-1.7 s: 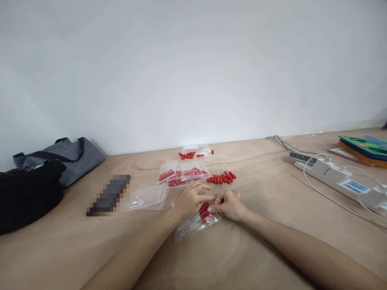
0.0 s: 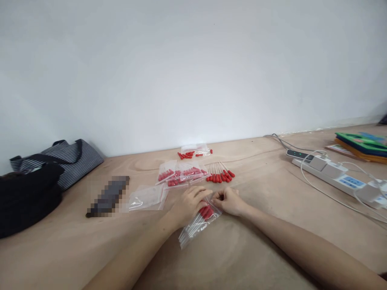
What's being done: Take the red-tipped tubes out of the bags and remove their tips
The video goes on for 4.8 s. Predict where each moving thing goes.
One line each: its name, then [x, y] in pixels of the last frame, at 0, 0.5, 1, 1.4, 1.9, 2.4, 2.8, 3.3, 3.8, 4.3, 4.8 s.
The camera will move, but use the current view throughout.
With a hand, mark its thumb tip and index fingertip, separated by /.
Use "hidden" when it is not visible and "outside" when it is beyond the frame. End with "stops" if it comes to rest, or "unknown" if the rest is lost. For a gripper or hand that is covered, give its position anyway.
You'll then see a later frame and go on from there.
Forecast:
clear zip bag: [199, 222] [202, 209] [201, 209] [200, 208] [199, 208] [201, 208] [198, 206] stops
bunch of red-tipped tubes: [201, 221] [202, 212] [201, 212] [201, 212] [203, 210] [214, 205] [230, 196] [224, 166] [218, 169] stops
left hand: [205, 203]/[211, 198] [196, 222]/[200, 196] [196, 220]/[200, 209] [195, 219]/[199, 208] [195, 218]/[198, 209] [194, 218]/[198, 208] [191, 215]/[195, 207] [191, 216]/[195, 207] [191, 216]/[195, 207] [191, 215]/[194, 206] [192, 216]/[196, 204]
right hand: [214, 202]/[216, 206] [210, 209]/[211, 207] [210, 208]/[208, 206] [210, 213]/[206, 201] [206, 220]/[208, 211] [215, 214]/[214, 205] [231, 203]/[228, 200] [225, 168]/[224, 171] [216, 168]/[219, 174] [216, 199]/[216, 201] [206, 209]/[205, 201]

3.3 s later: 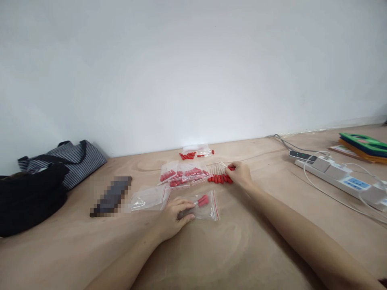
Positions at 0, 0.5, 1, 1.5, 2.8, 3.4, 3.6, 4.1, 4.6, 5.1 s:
clear zip bag: [200, 206] [200, 206] [200, 206] [199, 208] [199, 206] [201, 209] [202, 207] [193, 202] [149, 198] [144, 200]
bunch of red-tipped tubes: [198, 203] [198, 203] [198, 203] [200, 204] [231, 185] [232, 170] [231, 171] [231, 171] hidden hidden
left hand: [193, 216]/[197, 208] [193, 216]/[197, 208] [193, 215]/[196, 206] [194, 216]/[198, 204] [193, 217]/[196, 201] [199, 226]/[206, 207] [198, 229]/[208, 215] [184, 207]/[193, 204] [147, 216]/[150, 198] [165, 196]/[168, 187]
right hand: [227, 169]/[226, 171] [218, 169]/[221, 174] [218, 199]/[218, 201] [208, 209]/[207, 201] [241, 186]/[239, 183] [229, 171]/[229, 171] [230, 172]/[229, 173] [232, 171]/[230, 171] [231, 172]/[230, 173] [228, 175]/[226, 176]

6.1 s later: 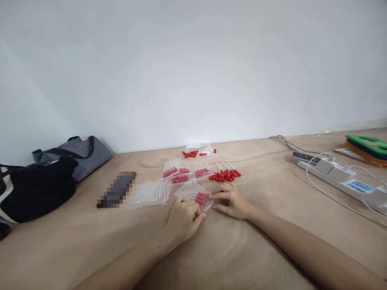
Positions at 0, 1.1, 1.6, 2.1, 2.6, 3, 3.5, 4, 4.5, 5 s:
bunch of red-tipped tubes: [197, 201] hidden hidden hidden [198, 203] [199, 204] [200, 204] [204, 201] [214, 200] [224, 199]
left hand: [203, 215]/[197, 221] [209, 203]/[204, 207] [207, 197]/[203, 205] [204, 198]/[204, 206] [196, 197]/[200, 196] [192, 208]/[196, 194] [194, 209]/[196, 196] [193, 208]/[195, 197] stops
right hand: [214, 210]/[208, 200] [210, 202]/[210, 203] [210, 198]/[210, 202] [211, 199]/[209, 205] [213, 209]/[212, 208] [209, 205]/[206, 194] [206, 214]/[208, 202] [211, 207]/[210, 200] [217, 208]/[219, 198] [229, 204]/[229, 201]

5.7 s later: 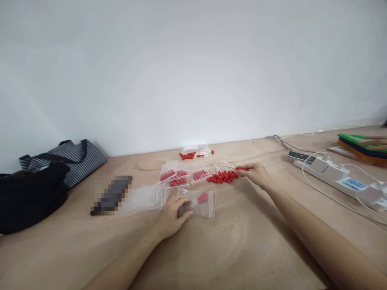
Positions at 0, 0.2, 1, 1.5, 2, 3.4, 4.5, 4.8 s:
clear zip bag: [197, 203] [197, 203] [197, 204] [197, 204] [196, 204] [197, 202] [193, 197] [170, 183]
bunch of red-tipped tubes: [235, 168] [225, 168] [225, 169] [227, 171] [227, 171] hidden hidden hidden
bunch of red-tipped tubes: [197, 201] [197, 201] [197, 201] [197, 201] [199, 204] [237, 170] stops
left hand: [191, 212]/[192, 203] [191, 212]/[193, 204] [190, 213]/[192, 205] [191, 214]/[193, 205] [192, 214]/[198, 204] [191, 214]/[196, 203] [185, 204]/[185, 208] [155, 187]/[156, 189]
right hand: [238, 172]/[236, 171] [228, 172]/[225, 174] [226, 169]/[225, 173] [216, 191]/[218, 194] [209, 205]/[205, 203] [235, 169]/[236, 168] [238, 169]/[236, 171] [235, 169]/[234, 173]

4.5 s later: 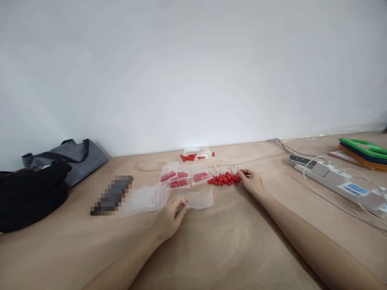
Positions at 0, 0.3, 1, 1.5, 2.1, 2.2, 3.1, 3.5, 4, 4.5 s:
clear zip bag: [193, 199] [171, 184] [149, 197] [141, 200] [134, 210] [134, 219] [145, 190] stops
clear zip bag: [169, 172] [169, 172] [169, 172] [170, 171] [190, 180] [198, 188] [201, 205] [205, 219] [197, 219] [194, 226]
bunch of red-tipped tubes: hidden hidden hidden hidden hidden hidden [200, 207] [204, 222] [200, 222] [199, 226]
left hand: [186, 206]/[186, 210] [157, 188]/[157, 190] [150, 197]/[148, 195] [172, 177]/[172, 179] [193, 186]/[196, 187] [204, 199]/[205, 200] [159, 185]/[156, 180] [199, 227]/[207, 209] [200, 213]/[205, 205] [205, 206]/[215, 208]
right hand: [239, 172]/[237, 173] [236, 172]/[234, 175] [243, 181]/[232, 175] [248, 179]/[240, 171] [243, 175]/[240, 172] [241, 174]/[238, 174] [215, 215]/[202, 212] [220, 203]/[211, 202] [212, 212]/[216, 219] [205, 215]/[215, 219]

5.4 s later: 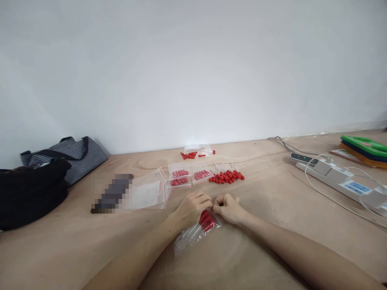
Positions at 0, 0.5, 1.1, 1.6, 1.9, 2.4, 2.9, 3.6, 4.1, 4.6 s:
clear zip bag: [197, 230] [198, 223] [201, 214] [199, 212] [198, 213] [199, 209] [201, 207] [196, 207] stops
bunch of red-tipped tubes: [201, 227] [201, 222] [202, 217] [200, 215] [201, 215] [204, 210] [216, 200] [224, 202] [230, 196] [226, 166]
left hand: [209, 207]/[211, 213] [204, 223]/[206, 198] [198, 230]/[203, 201] [197, 223]/[200, 204] [197, 222]/[200, 205] [194, 217]/[198, 207] [189, 213]/[193, 207] [184, 213]/[189, 207] stops
right hand: [214, 209]/[216, 216] [217, 209]/[215, 205] [211, 217]/[210, 207] [212, 225]/[209, 212] [212, 226]/[210, 211] [216, 214]/[212, 206] [224, 200]/[223, 194] [228, 207]/[225, 205] [233, 199]/[228, 197] [229, 170]/[224, 168]

